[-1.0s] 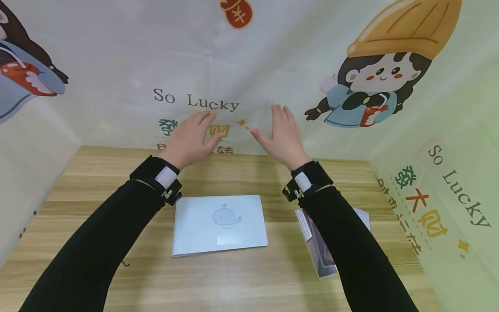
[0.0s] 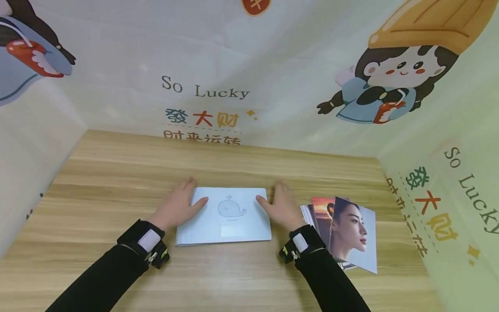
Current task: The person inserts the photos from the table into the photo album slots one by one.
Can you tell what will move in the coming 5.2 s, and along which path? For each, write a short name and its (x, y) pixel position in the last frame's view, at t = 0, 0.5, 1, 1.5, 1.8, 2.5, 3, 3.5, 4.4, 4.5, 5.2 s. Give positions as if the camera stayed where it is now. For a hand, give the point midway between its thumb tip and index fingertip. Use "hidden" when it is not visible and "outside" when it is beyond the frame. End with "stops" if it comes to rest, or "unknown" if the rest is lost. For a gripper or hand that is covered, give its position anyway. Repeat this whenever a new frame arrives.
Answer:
light blue photo album with whale cover: (225, 215) (225, 215) (228, 214) (242, 206) (248, 204) (247, 196) (243, 198) (231, 200) (199, 197) stops
left hand: (199, 186) (195, 211) (199, 222) (215, 212) (220, 210) (241, 203) (237, 183) (198, 165) (154, 177) (159, 182) (189, 202)
right hand: (261, 186) (254, 203) (256, 204) (269, 198) (274, 194) (268, 168) (240, 159) (229, 178) (244, 204) stops

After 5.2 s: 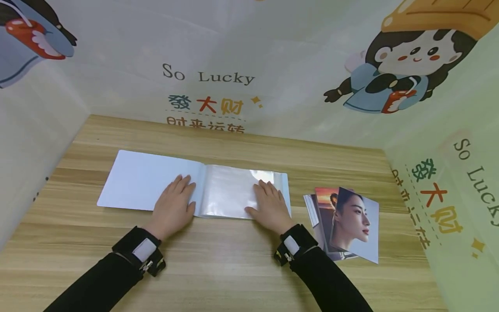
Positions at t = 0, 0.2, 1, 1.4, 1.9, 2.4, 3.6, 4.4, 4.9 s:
light blue photo album with whale cover: (200, 187) (200, 189) (206, 192) (208, 193) (204, 189) stops
photo of a woman's face in profile: (356, 224) (356, 224) (356, 224) (355, 221) (356, 222) (355, 222) (353, 223) (349, 193) (268, 163)
right hand: (245, 193) (244, 193) (280, 187) (346, 198) (355, 210) (351, 210) (342, 213) (350, 175) (269, 138)

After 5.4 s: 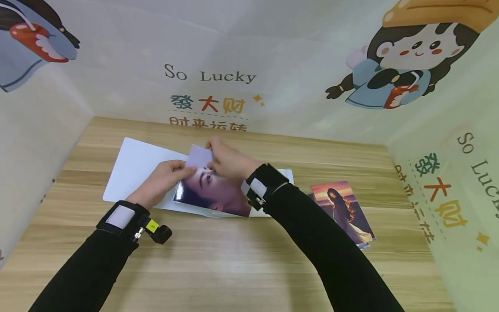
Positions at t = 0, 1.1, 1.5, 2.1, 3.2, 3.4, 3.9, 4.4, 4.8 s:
photo of a woman's face in profile: (213, 185) (167, 185) (168, 185) (174, 183) (179, 183) (178, 183) (190, 184) (214, 187) (228, 189)
left hand: (194, 167) (150, 174) (149, 178) (151, 176) (154, 174) (154, 174) (166, 176) (185, 180) (198, 183)
right hand: (206, 157) (251, 189) unknown

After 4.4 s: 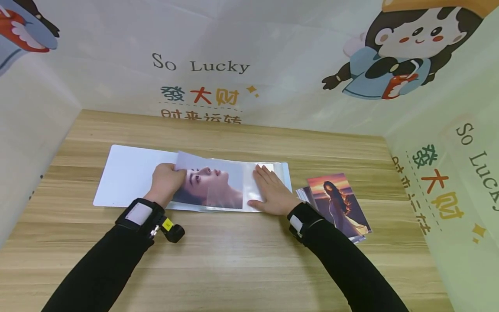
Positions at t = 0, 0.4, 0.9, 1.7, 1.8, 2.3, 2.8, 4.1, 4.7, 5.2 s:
light blue photo album with whale cover: (199, 183) (199, 183) (199, 183) (199, 183) (199, 183) (197, 184) (200, 184) (199, 181) (201, 182) (211, 181)
photo of a woman's face in profile: (207, 183) (222, 184) (228, 185) (237, 185) (237, 185) (240, 187) (240, 190) (181, 163) hidden hidden
left hand: (178, 176) (191, 178) (199, 176) (208, 174) (208, 174) (211, 176) (208, 180) (192, 185) (142, 168) (137, 181)

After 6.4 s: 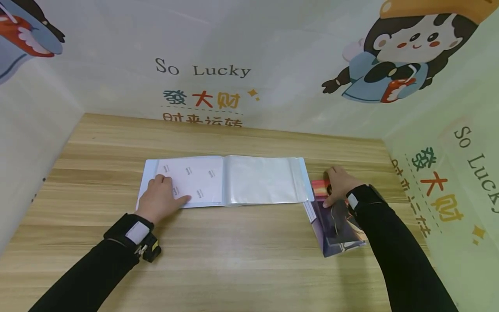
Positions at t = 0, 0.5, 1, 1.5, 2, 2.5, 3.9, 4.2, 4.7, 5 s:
photo of a woman at sunset: (340, 211) (342, 211) (341, 215) (347, 198) (305, 145) (258, 168) (236, 178) (225, 180) (224, 180) (215, 181)
right hand: (313, 186) (316, 190) (318, 190) (335, 170) (318, 136) (272, 154) (251, 160) (246, 160) (252, 164) (242, 166)

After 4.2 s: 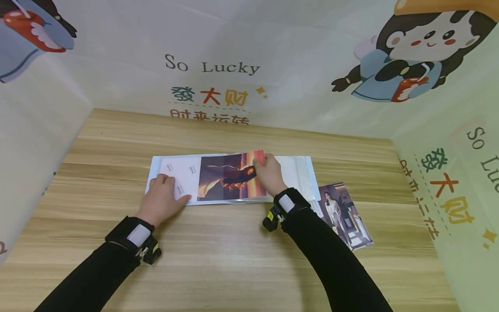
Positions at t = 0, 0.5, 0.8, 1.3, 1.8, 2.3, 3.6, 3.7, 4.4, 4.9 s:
photo of a woman at sunset: (232, 178) (231, 178) (221, 179) (206, 179) (195, 179) stops
stack of photos: (343, 216) (343, 216) (343, 216) (343, 216) (343, 216) (343, 216) (355, 224) (358, 224) (361, 211) (357, 166)
right hand: (252, 158) (258, 162) (249, 163) (233, 165) (221, 167) (223, 168) (339, 195) (341, 197) (351, 185) (342, 134)

